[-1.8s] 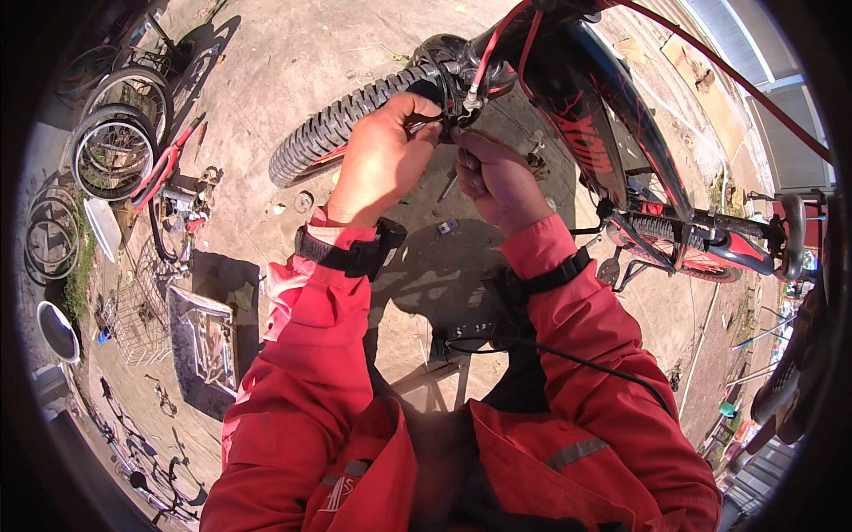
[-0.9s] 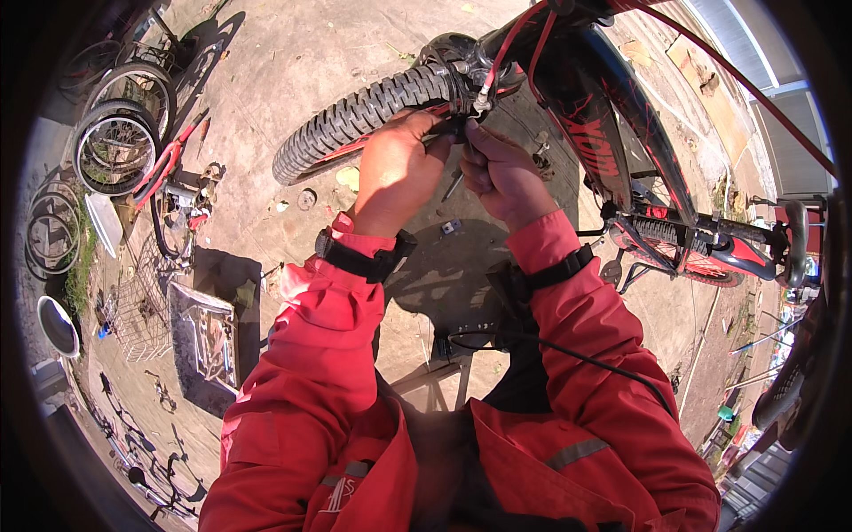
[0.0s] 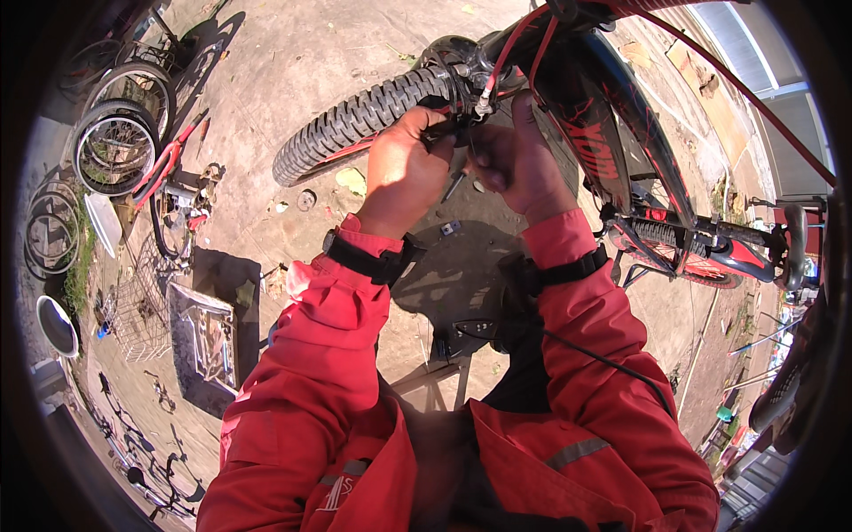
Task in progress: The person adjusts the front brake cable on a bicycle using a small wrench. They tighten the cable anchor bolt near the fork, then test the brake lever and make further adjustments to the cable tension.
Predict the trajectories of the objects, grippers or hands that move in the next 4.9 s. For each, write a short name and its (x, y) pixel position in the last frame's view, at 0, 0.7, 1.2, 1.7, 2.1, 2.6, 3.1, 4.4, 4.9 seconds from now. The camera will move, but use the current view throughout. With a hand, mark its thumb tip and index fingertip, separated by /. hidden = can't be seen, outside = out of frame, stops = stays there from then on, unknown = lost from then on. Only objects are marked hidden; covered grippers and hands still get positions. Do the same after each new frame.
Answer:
red front brake cable: (501, 61) (503, 65) (505, 66) (505, 67) (505, 64) (500, 63) (484, 48) (479, 47) (476, 48)
left hand: (447, 139)/(445, 132) (447, 140)/(445, 130) (451, 142)/(445, 131) (451, 141)/(446, 128) (455, 142)/(455, 127) (443, 150)/(439, 140) (433, 122)/(433, 117) (430, 139)/(442, 131) (441, 133)/(442, 126)
right hand: (514, 95)/(468, 142) (487, 102)/(468, 140) (492, 102)/(470, 138) (489, 104)/(469, 140) (487, 104)/(471, 132) (485, 98)/(469, 139) (479, 96)/(456, 140) stops

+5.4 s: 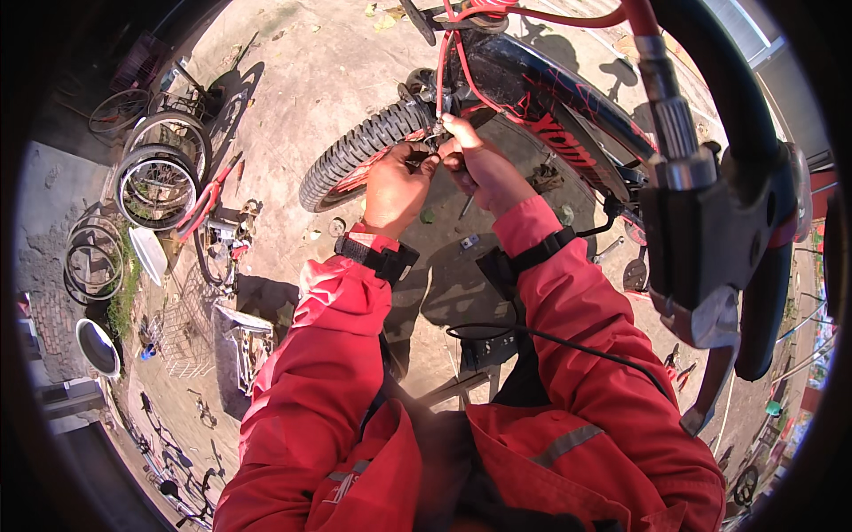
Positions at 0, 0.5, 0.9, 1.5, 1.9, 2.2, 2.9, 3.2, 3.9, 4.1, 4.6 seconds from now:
left hand: (434, 159)/(426, 154) (430, 157)/(422, 152) (429, 149)/(426, 142) (430, 147)/(426, 140) (433, 147)/(427, 141) (434, 145)/(426, 141) (433, 144)/(426, 137) (427, 118)/(428, 110) (436, 102)/(437, 103) (427, 108)/(431, 108) (429, 142)/(428, 136)

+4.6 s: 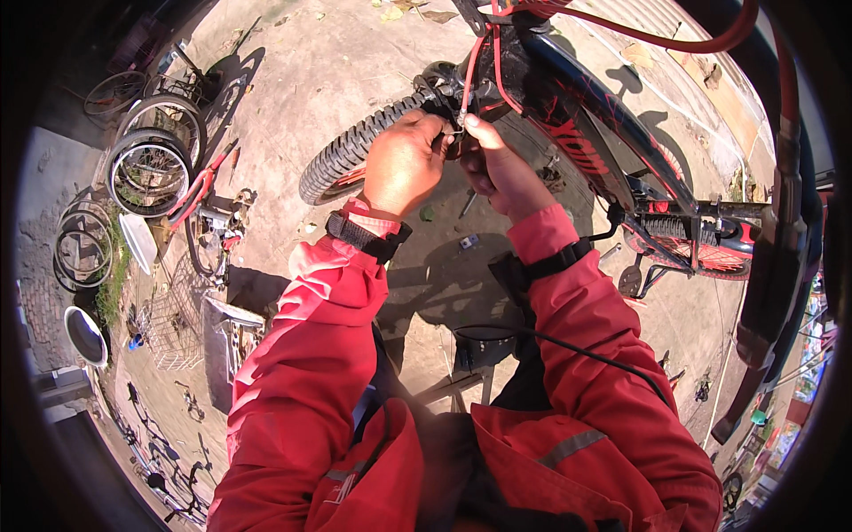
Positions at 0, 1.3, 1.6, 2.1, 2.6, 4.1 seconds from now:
left hand: (444, 140)/(444, 134) (455, 101)/(430, 133) (452, 100)/(432, 132) (433, 143)/(434, 143) (437, 139)/(440, 131) (446, 163)/(446, 163)

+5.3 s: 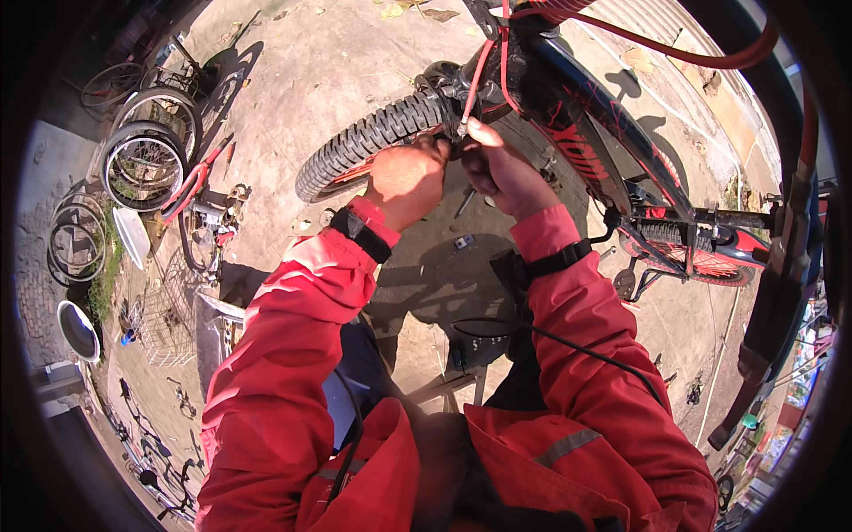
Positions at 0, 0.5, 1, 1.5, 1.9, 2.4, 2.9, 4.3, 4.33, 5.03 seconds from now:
right hand: (470, 119)/(461, 153) (470, 118)/(461, 155) (477, 129)/(467, 153) (486, 154)/(472, 145) (484, 143)/(474, 147) (479, 148)/(469, 144) (466, 144)/(465, 143) stops

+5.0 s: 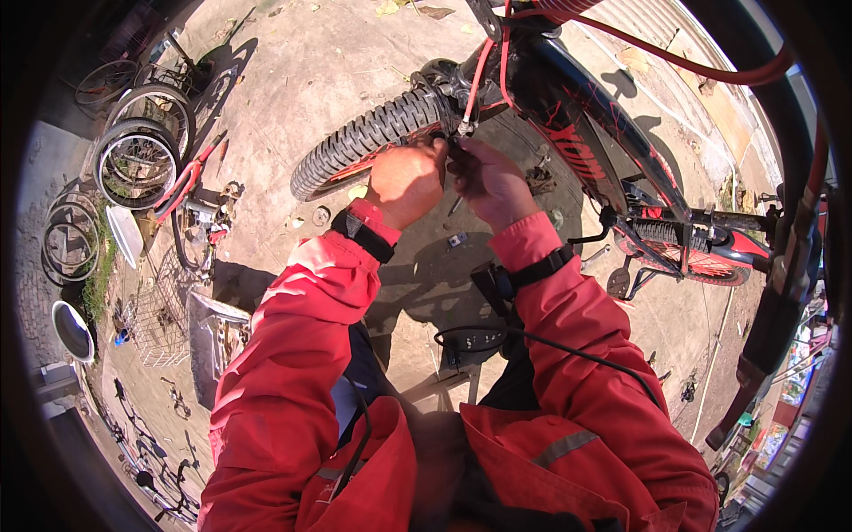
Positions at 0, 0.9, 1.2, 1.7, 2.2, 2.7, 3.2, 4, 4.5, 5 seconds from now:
right hand: (464, 138)/(458, 141) (461, 142)/(459, 143) (461, 139)/(459, 144) (462, 139)/(457, 145) (465, 140)/(455, 143) (464, 141)/(460, 145) (463, 141)/(463, 147) (463, 139)/(463, 148) (464, 137)/(461, 146) (480, 110)/(459, 136)

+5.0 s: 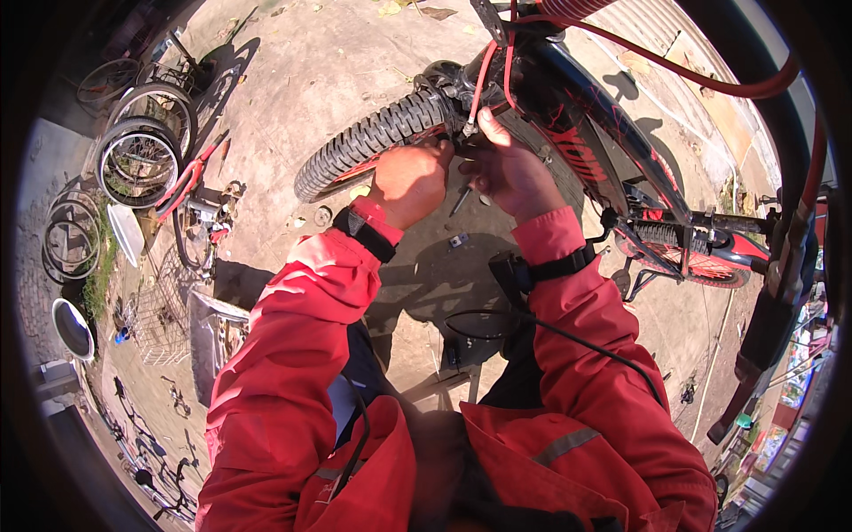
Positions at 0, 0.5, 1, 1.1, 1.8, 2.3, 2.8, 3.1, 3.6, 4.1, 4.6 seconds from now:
right hand: (483, 112)/(462, 138) (475, 120)/(464, 133) (472, 124)/(463, 134) (471, 125)/(463, 134) (473, 122)/(464, 134) (473, 122)/(467, 133) (470, 125)/(465, 134) (472, 127)/(466, 136) (462, 147)/(468, 132) (461, 143)/(462, 128) (468, 142)/(461, 151)

